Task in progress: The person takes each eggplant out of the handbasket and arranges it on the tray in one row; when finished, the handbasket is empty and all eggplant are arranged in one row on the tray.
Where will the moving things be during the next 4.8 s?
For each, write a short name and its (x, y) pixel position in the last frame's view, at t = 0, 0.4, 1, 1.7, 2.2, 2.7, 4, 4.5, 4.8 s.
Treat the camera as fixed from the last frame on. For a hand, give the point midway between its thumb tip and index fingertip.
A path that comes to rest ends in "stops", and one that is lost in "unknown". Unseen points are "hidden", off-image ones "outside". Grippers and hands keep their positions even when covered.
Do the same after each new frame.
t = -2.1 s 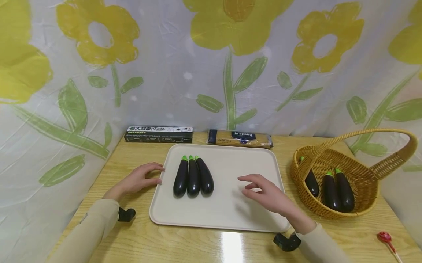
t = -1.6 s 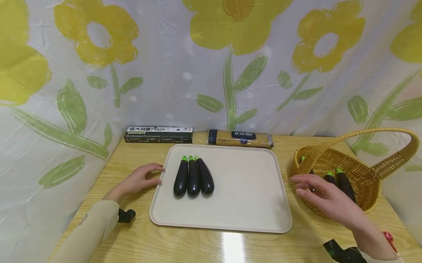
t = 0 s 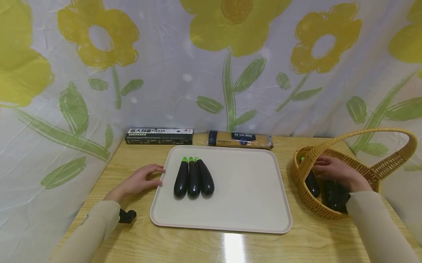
dark purple eggplant with green stem: (311, 180) (310, 179) (315, 180) (317, 181) (322, 177) (331, 181) (309, 204) (265, 191) (242, 182)
right hand: (303, 162) (296, 165) (304, 166) (302, 168) (308, 166) (318, 168) (297, 189) (252, 182) (231, 174)

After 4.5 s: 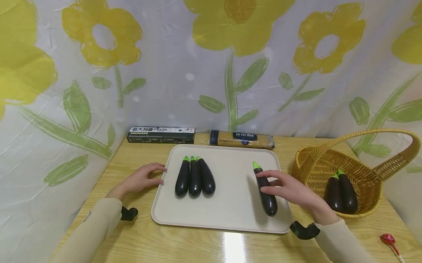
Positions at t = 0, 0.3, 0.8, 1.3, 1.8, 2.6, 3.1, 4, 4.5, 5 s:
dark purple eggplant with green stem: (266, 191) (243, 182) (228, 177) (221, 175) stops
right hand: (254, 181) (232, 174) (216, 169) (209, 167) (210, 169) (214, 170) (242, 184) (330, 170) (337, 160) (335, 166)

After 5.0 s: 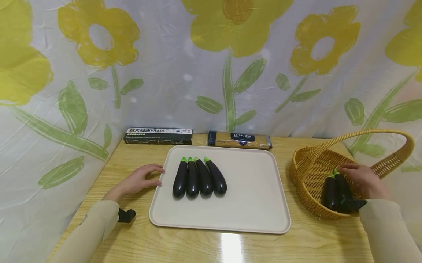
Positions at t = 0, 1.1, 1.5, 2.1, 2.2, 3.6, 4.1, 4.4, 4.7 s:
dark purple eggplant with green stem: (344, 190) (331, 188) (330, 187) (336, 182) (337, 181) (334, 192) (333, 206) (329, 213) (310, 204)
right hand: (332, 166) (317, 175) (318, 175) (318, 177) (320, 175) (317, 184) (315, 198) (310, 206) (293, 197)

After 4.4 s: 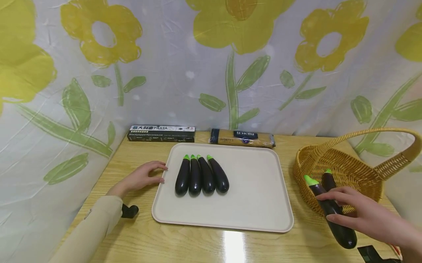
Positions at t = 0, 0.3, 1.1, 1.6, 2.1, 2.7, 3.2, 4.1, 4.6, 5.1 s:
dark purple eggplant with green stem: (332, 213) (312, 204) (259, 179) (240, 177) (233, 173) (230, 172) (232, 173) stops
right hand: (313, 205) (296, 197) (248, 173) (230, 172) (223, 169) (221, 167) (222, 169) (223, 170) (250, 181) (304, 179)

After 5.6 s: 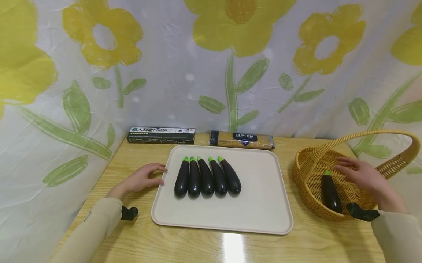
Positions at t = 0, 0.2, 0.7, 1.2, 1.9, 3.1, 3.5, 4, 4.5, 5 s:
dark purple eggplant with green stem: (331, 194) (331, 194) (330, 192) (324, 184) (326, 184) (339, 189) (343, 197) (316, 192) (271, 179) (248, 175)
right hand: (327, 162) (330, 159) (314, 170) (312, 163) (312, 173) (322, 179) (328, 186) (304, 183) (260, 170) (237, 168)

